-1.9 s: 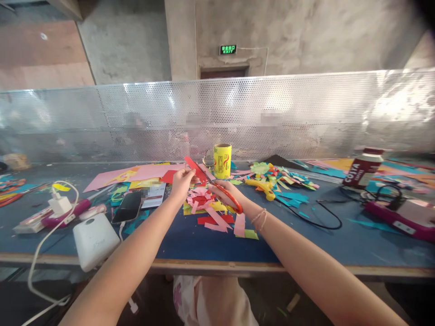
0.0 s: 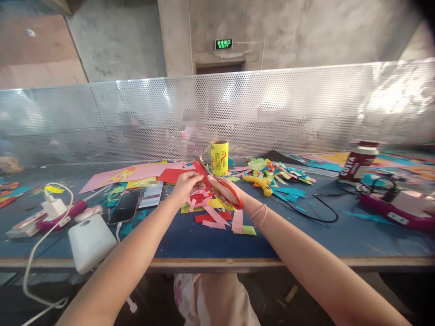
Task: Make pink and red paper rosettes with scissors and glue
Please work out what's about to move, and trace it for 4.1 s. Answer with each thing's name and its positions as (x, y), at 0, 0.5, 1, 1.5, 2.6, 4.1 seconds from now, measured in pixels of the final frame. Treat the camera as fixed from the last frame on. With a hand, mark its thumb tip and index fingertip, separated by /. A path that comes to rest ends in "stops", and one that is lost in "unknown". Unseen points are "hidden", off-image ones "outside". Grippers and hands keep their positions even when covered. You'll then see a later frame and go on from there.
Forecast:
red paper strip: (202, 173) (204, 174) (205, 174) (195, 169) (193, 165) (196, 168)
left hand: (205, 176)/(201, 178) (207, 178)/(203, 180) (208, 179)/(204, 181) (199, 176)/(196, 173) (197, 171)/(194, 170) (201, 175)/(197, 174)

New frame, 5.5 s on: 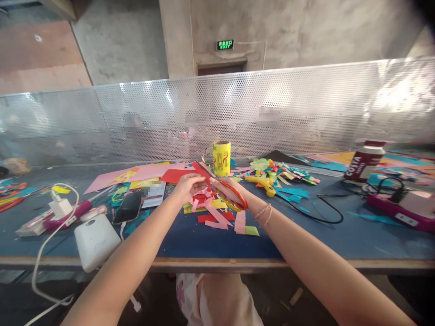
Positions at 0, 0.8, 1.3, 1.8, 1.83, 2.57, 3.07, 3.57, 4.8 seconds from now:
left hand: (205, 179)/(202, 178) (207, 183)/(205, 181) (209, 185)/(207, 183) (212, 186)/(208, 184) (211, 185)/(207, 183) (200, 176)/(198, 172) (194, 170)/(188, 172) (195, 172)/(191, 167) (202, 172)/(198, 173)
right hand: (211, 180)/(219, 193) (211, 177)/(221, 193) (211, 178)/(220, 192) (212, 175)/(220, 190) (213, 174)/(221, 189) (217, 173)/(224, 183) (215, 186)/(222, 188) (211, 187)/(219, 192) (207, 180)/(215, 190)

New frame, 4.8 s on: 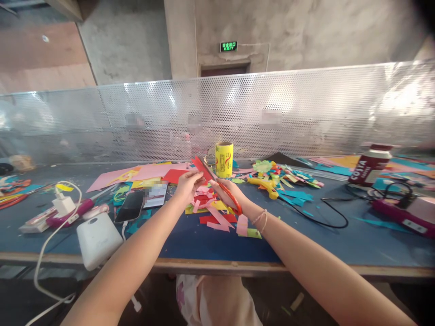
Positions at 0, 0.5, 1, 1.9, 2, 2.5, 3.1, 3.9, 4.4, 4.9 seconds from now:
red paper strip: (203, 169) (202, 170) (203, 171) (205, 173) (205, 172) (207, 176) (211, 179) (215, 183) (199, 173) (202, 169)
left hand: (204, 173)/(200, 174) (204, 175)/(201, 174) (205, 175)/(202, 175) (207, 178)/(204, 177) (207, 179)/(205, 178) (209, 181)/(207, 180) (212, 183)/(209, 182) (215, 186)/(211, 184) (204, 176)/(200, 176) (200, 176)/(199, 171)

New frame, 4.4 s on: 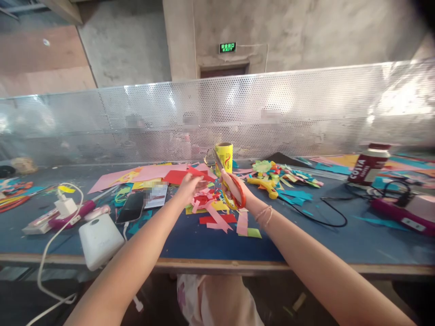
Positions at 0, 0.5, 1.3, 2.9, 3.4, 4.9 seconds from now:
left hand: (205, 177)/(200, 176) (200, 176)/(199, 172) (204, 179)/(200, 170) (198, 168)/(195, 170) (200, 170)/(198, 170) (209, 177)/(207, 178)

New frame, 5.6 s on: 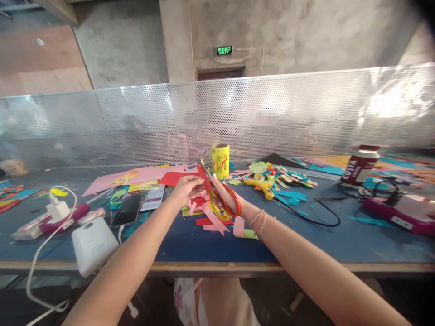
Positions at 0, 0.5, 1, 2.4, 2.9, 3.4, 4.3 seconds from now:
red and yellow handled scissors: (215, 187) (215, 188) (216, 188) (238, 197) stops
red paper strip: (205, 178) (207, 180) (211, 186) (197, 178) (201, 176) (203, 178) (207, 179)
yellow hot glue gun: (262, 187) (262, 187) (262, 187) hidden (257, 182) (261, 176) (238, 166)
right hand: (211, 176)/(218, 197) (212, 177)/(215, 200) (213, 174)/(213, 197) (241, 176)/(248, 177) (250, 186)/(258, 188) (256, 179)/(261, 180) (239, 176)/(241, 174)

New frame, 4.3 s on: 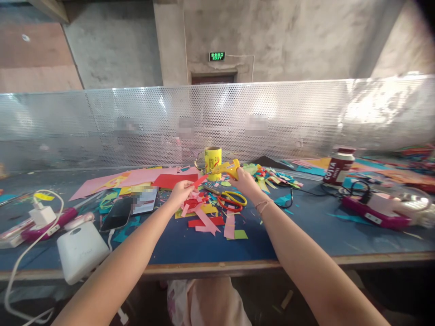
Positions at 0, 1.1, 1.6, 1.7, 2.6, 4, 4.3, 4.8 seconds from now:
red paper strip: (200, 181) (194, 176) (198, 175) (199, 175) (212, 171) stops
yellow hot glue gun: (229, 168) (249, 182) (249, 190) stops
left hand: (196, 187)/(197, 185) (193, 181)/(191, 180) (204, 187)/(202, 186) (205, 188)/(203, 187) (194, 181)/(189, 186) (195, 186)/(193, 184) stops
right hand: (231, 178)/(233, 176) (242, 184)/(247, 178) (203, 183)/(204, 183) (202, 183)/(204, 183) (212, 174)/(216, 178) stops

